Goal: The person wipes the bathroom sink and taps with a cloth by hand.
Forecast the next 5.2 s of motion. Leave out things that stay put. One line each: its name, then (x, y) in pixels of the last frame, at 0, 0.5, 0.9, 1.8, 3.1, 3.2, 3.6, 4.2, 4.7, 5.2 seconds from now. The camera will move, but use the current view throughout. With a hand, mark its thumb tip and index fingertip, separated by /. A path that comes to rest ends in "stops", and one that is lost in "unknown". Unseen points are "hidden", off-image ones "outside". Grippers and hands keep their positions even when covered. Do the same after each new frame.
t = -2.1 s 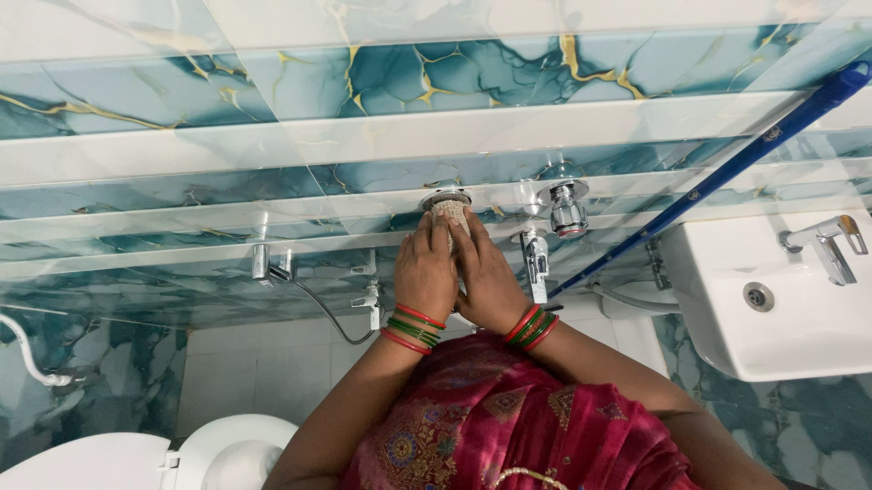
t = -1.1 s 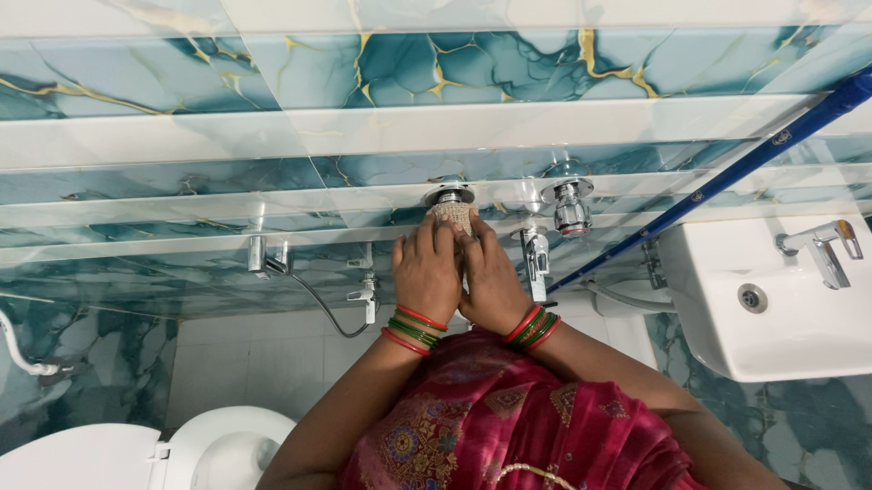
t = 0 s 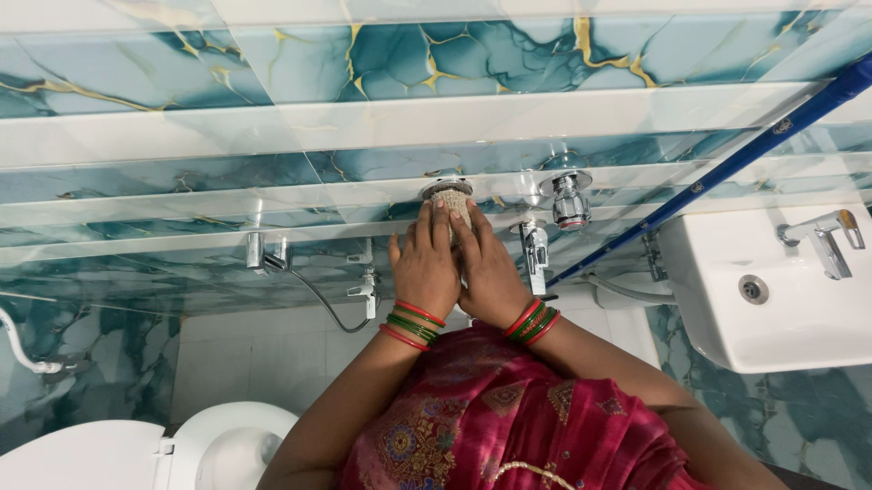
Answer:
left hand: (461, 245)/(438, 203) (459, 243)/(440, 212) (456, 243)/(439, 206) (450, 244)/(452, 222) (448, 240)/(449, 220) stops
right hand: (455, 276)/(458, 210) (452, 273)/(459, 217) (448, 275)/(459, 212) (448, 279)/(461, 229) (448, 282)/(461, 220) stops

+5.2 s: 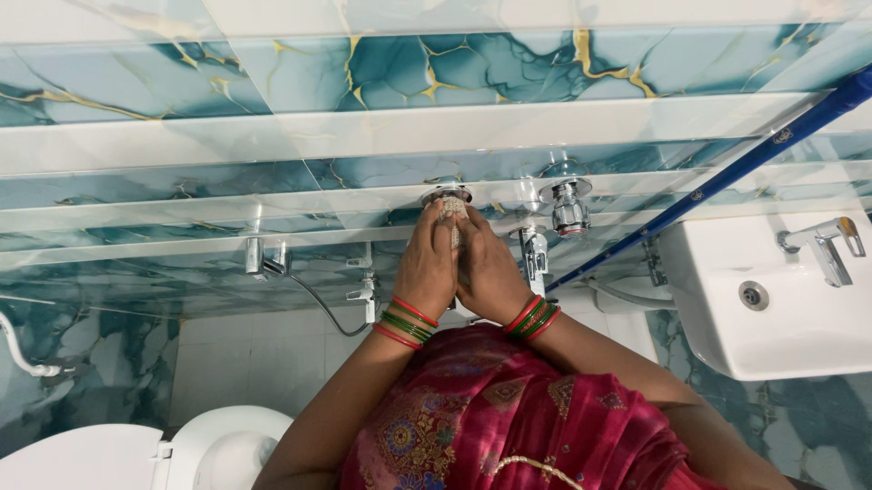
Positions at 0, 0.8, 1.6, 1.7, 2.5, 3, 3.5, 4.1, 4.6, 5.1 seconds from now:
beige cleaning cloth: (452, 216) (449, 219) (454, 282) (451, 282) (422, 263) (443, 265) (439, 260) (430, 245) stops
left hand: (457, 247)/(448, 215) (453, 246)/(448, 219) (452, 296)/(451, 272) (445, 297)/(446, 272) (446, 296)/(429, 243) (438, 271)/(423, 233) (440, 272)/(426, 235) (444, 283)/(439, 245) (448, 285)/(438, 245) (445, 293)/(435, 244)
right hand: (449, 263)/(462, 213) (459, 269)/(459, 212) (463, 288)/(465, 261) (462, 292)/(462, 265) (449, 290)/(441, 247) (448, 272)/(447, 264) (445, 282)/(445, 235) (451, 305)/(450, 249) (451, 305)/(453, 245) (447, 310)/(455, 243)

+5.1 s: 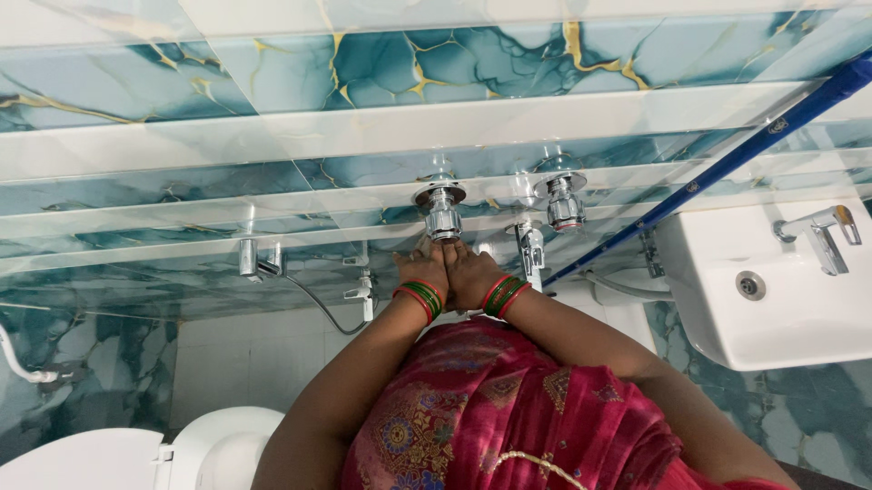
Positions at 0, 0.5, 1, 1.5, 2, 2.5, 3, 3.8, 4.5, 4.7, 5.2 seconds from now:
beige cleaning cloth: (428, 245) (435, 256) (436, 257) (444, 257) (452, 250) (444, 249) (445, 254) (440, 251) (436, 248) (436, 248) (449, 255)
left hand: (442, 291)/(431, 241) (445, 303)/(439, 252) (452, 307)/(431, 254) (447, 292)/(422, 242) (440, 289)/(423, 240) (441, 295)/(429, 250) (436, 300)/(430, 248) (442, 299)/(438, 239) (443, 286)/(442, 248) (444, 290)/(442, 250) (449, 303)/(436, 239)
right hand: (444, 307)/(451, 240) (450, 317)/(447, 252) (452, 314)/(447, 257) (444, 316)/(439, 240) (443, 316)/(437, 236) (443, 322)/(447, 248) (454, 298)/(442, 246) (440, 306)/(445, 239) (445, 315)/(455, 248) (447, 318)/(455, 250) (451, 305)/(457, 236)

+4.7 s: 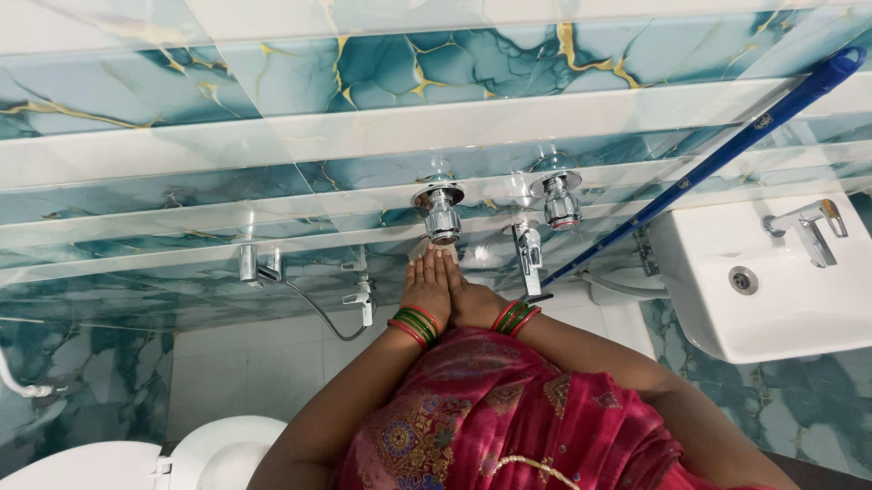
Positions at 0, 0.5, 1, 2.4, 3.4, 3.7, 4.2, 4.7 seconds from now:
beige cleaning cloth: (433, 249) (446, 255) (449, 273) (437, 276) (439, 292) (446, 297) (446, 305) (443, 299)
left hand: (442, 291)/(439, 251) (448, 303)/(433, 240) (455, 313)/(433, 239) (458, 342)/(427, 272) (445, 342)/(426, 291) (453, 335)/(431, 282) (447, 334)/(430, 280) (451, 324)/(427, 264)
right hand: (446, 318)/(452, 250) (450, 305)/(453, 236) (448, 292)/(449, 234) (458, 333)/(442, 269) (459, 332)/(442, 290) (457, 332)/(441, 287) (458, 334)/(443, 285) (457, 328)/(441, 275)

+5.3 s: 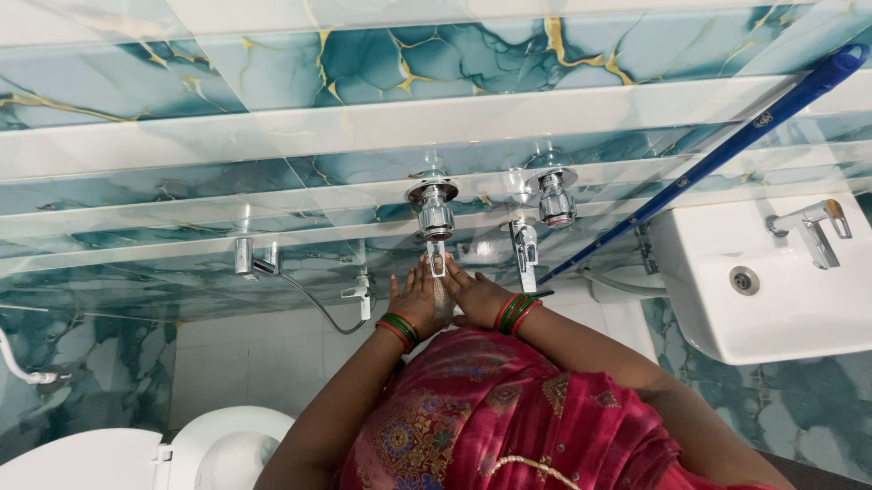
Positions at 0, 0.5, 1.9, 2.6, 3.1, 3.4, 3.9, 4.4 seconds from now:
left hand: (451, 325)/(427, 260) (437, 329)/(429, 278) (448, 303)/(425, 299) (444, 295)/(429, 302) (443, 284)/(432, 274) (444, 284)/(429, 265) (441, 277)/(421, 247) (443, 282)/(431, 265)
right hand: (453, 326)/(441, 271) (465, 318)/(437, 285) (472, 316)/(441, 293) (469, 309)/(440, 282) (469, 302)/(447, 265) (470, 301)/(445, 265) (466, 304)/(447, 256) (455, 319)/(445, 260)

